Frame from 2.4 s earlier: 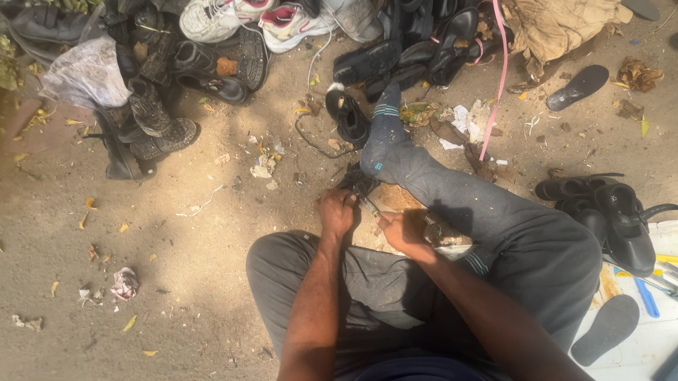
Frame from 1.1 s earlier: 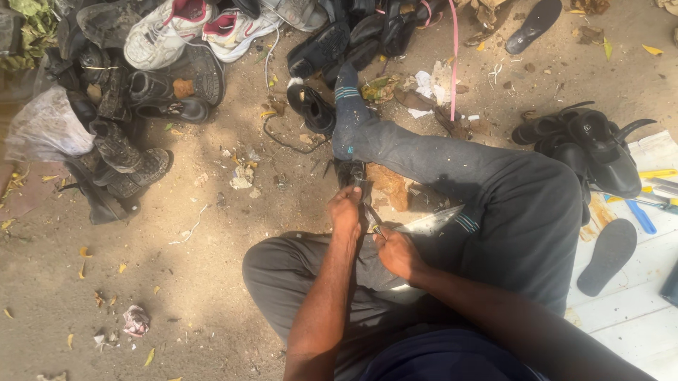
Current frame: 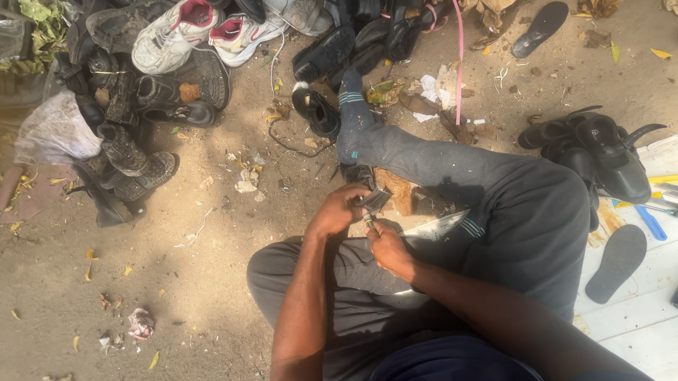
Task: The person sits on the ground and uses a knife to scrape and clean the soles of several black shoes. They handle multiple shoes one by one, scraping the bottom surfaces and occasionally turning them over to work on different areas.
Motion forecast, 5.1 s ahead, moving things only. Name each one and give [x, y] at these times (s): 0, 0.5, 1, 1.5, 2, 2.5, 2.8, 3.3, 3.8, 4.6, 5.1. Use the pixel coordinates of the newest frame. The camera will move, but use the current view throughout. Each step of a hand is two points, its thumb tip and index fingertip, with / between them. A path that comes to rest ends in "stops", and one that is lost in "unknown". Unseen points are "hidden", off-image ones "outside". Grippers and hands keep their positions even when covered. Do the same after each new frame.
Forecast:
knife: [370, 219] [392, 213] [390, 208] [376, 206] [373, 203] [369, 199] [368, 205] [360, 191] [360, 201] [373, 199] [372, 222]
small black strap shoe: [363, 188] [340, 198] [336, 195] [331, 199] [335, 189] [337, 189] [337, 190] [336, 192] [337, 188] [346, 192] [351, 188]
left hand: [364, 206]/[366, 195] [374, 209]/[375, 201] [370, 187]/[368, 187] [348, 172]/[350, 172] [354, 187]/[345, 187] [350, 187]/[348, 188] [346, 187]/[344, 187] [344, 188]/[341, 188] [345, 188]/[342, 188] [356, 180]/[353, 178] [354, 179]/[352, 175]
right hand: [367, 229]/[363, 230] [397, 219]/[400, 221] [393, 220]/[398, 216] [383, 223]/[386, 218] [383, 219]/[385, 212] [373, 212]/[377, 211] [375, 217]/[379, 213] [364, 203]/[370, 203] [364, 215]/[369, 217] [379, 209]/[380, 204] [376, 234]/[381, 231]

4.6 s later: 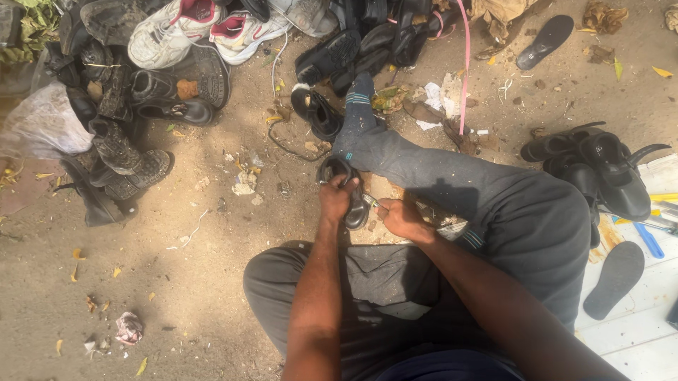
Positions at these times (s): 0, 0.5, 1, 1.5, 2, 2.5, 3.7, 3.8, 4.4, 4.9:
knife: [372, 201] [370, 225] [372, 228] [364, 235] [361, 201] [347, 195] [375, 241] [369, 231] [377, 215] [371, 203]
small black strap shoe: [345, 193] [351, 189] [347, 187] [345, 190] [328, 201] [327, 209] [347, 247] [355, 252] [315, 208] [313, 201]
left hand: [356, 181]/[353, 178] [354, 180]/[353, 176] [341, 176]/[338, 177] [326, 179]/[325, 180] [323, 189]/[321, 177] [331, 193]/[325, 197] [338, 227]/[335, 229] [342, 232]/[338, 233] [318, 186]/[296, 189] [317, 202]/[290, 187]
right hand: [378, 211]/[379, 206] [374, 237]/[379, 233] [370, 239]/[374, 239] [361, 247]/[365, 247] [368, 216]/[368, 197] [365, 210]/[357, 195] [387, 240]/[382, 230] [385, 240]/[380, 228] [387, 225]/[386, 212] [379, 223]/[378, 210]

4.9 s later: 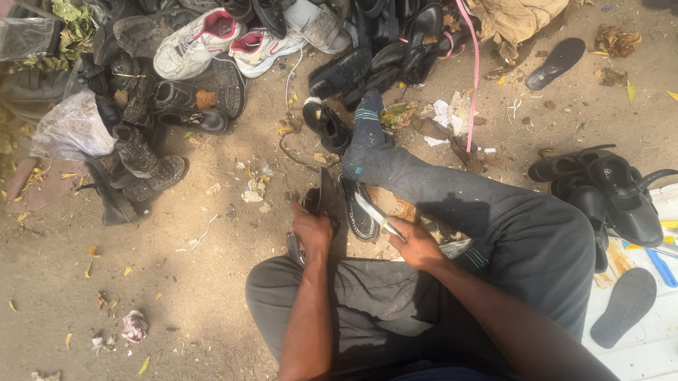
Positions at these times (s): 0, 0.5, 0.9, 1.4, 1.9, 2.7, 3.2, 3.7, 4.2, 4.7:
knife: [378, 217] [414, 200] [403, 213] [390, 229] [385, 226] [386, 214] [373, 220] [369, 222] [366, 220] [356, 219]
small black strap shoe: [321, 212] [401, 236] hidden hidden hidden hidden hidden hidden hidden hidden
black stitched shoe sole: [360, 210] [360, 210] [360, 213] [208, 187] hidden hidden hidden hidden hidden hidden
small black strap shoe: [327, 126] [327, 126] [327, 126] [327, 126] [326, 121] [336, 200] [341, 201] stops
left hand: [325, 213]/[299, 197] [345, 211]/[330, 198] [358, 214]/[346, 217] [209, 212]/[210, 210] [345, 131]/[335, 137] [342, 216]/[328, 214] [345, 214]/[339, 205] [346, 213]/[343, 206] [345, 208]/[339, 201] [344, 207]/[340, 202]
right hand: [385, 237]/[385, 224] [408, 220]/[409, 210] [453, 142]/[461, 133] [399, 247]/[401, 238] [397, 245]/[400, 238] [393, 229]/[397, 229] [385, 233]/[383, 221] [378, 237]/[379, 227] [370, 229]/[374, 219] [362, 231]/[361, 224]

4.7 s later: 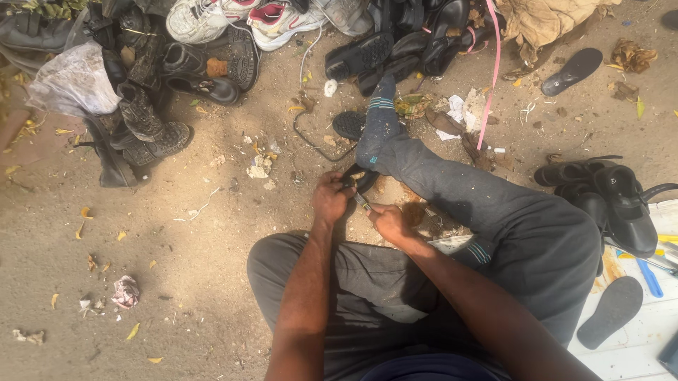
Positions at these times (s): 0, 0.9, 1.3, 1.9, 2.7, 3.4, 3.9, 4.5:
knife: [363, 203] [357, 223] [380, 225] [389, 230] [411, 243] [405, 242] [404, 205] [403, 217]
small black strap shoe: [354, 184] [352, 188] [368, 191] [378, 194] [395, 194] [396, 198] [351, 201] [348, 200]
left hand: [353, 190]/[349, 185] [347, 202]/[337, 202] [369, 222]/[366, 212] [380, 210]/[379, 208] [401, 208]/[403, 204] [395, 228]/[404, 218] [386, 200]/[382, 198] [384, 196]/[380, 190]
right hand: [369, 216]/[368, 209] [364, 237]/[366, 225] [382, 233]/[383, 224] [392, 246]/[397, 240] [411, 264]/[417, 255] [402, 250]/[399, 245] [411, 214]/[407, 206] [416, 229]/[417, 224]

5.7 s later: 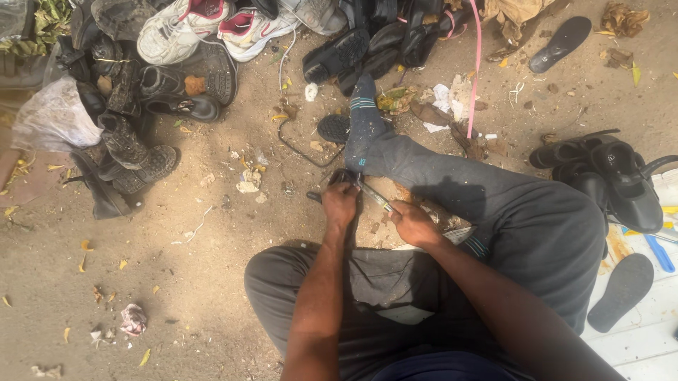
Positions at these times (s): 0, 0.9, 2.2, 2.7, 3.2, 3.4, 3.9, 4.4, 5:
knife: [378, 199] [370, 205] [365, 230] [370, 235] [387, 220] [385, 229] [385, 226] [376, 224] [364, 203]
small black strap shoe: [341, 193] [342, 200] [342, 198] [339, 204] [353, 192] [353, 188] [359, 190] [358, 188] [334, 190]
left hand: [355, 186]/[355, 189] [350, 189]/[347, 183] [340, 182]/[336, 178] [349, 226]/[342, 213] [371, 199]/[366, 195] [371, 198]/[361, 190] [364, 198]/[364, 195] [360, 195]/[361, 193] [350, 203]/[339, 203]
right hand: [392, 214]/[391, 208] [376, 215]/[376, 212] [375, 241]/[375, 239] [381, 245]/[379, 239] [390, 231]/[391, 227] [390, 244]/[391, 240] [383, 240]/[385, 237] [372, 231]/[375, 227] [373, 210]/[366, 189]

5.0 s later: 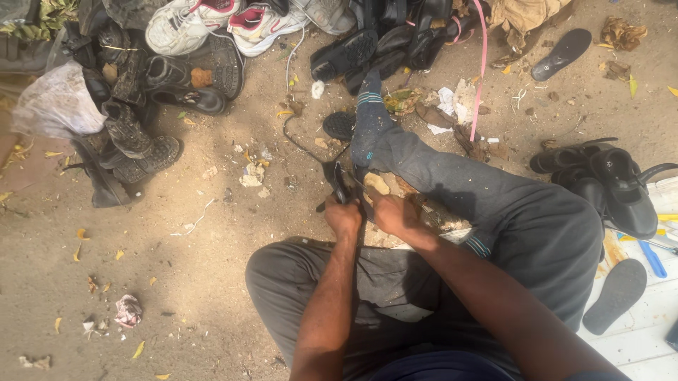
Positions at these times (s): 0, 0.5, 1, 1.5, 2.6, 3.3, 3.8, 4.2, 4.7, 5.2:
knife: [370, 199] [372, 209] [375, 220] hidden [382, 202] hidden hidden [406, 192] [376, 212] [374, 222]
small black strap shoe: [340, 186] [340, 188] [329, 203] [336, 203] [353, 181] [375, 203] hidden hidden hidden hidden
left hand: [355, 199]/[344, 199] [354, 202]/[345, 201] [349, 211]/[339, 215] [349, 213]/[338, 216] [372, 195]/[356, 179] [388, 242]/[381, 225] [363, 205]/[350, 206] [342, 206]/[341, 207] [199, 114]/[188, 105] [334, 72]/[319, 39]
right hand: [378, 207]/[372, 186] [382, 214]/[376, 202] [400, 229]/[391, 225] [370, 215]/[364, 204] [394, 213]/[385, 199] [379, 220]/[377, 206] [633, 82]/[636, 71] [410, 212]/[408, 208] [389, 227]/[390, 220] [393, 235]/[394, 230]

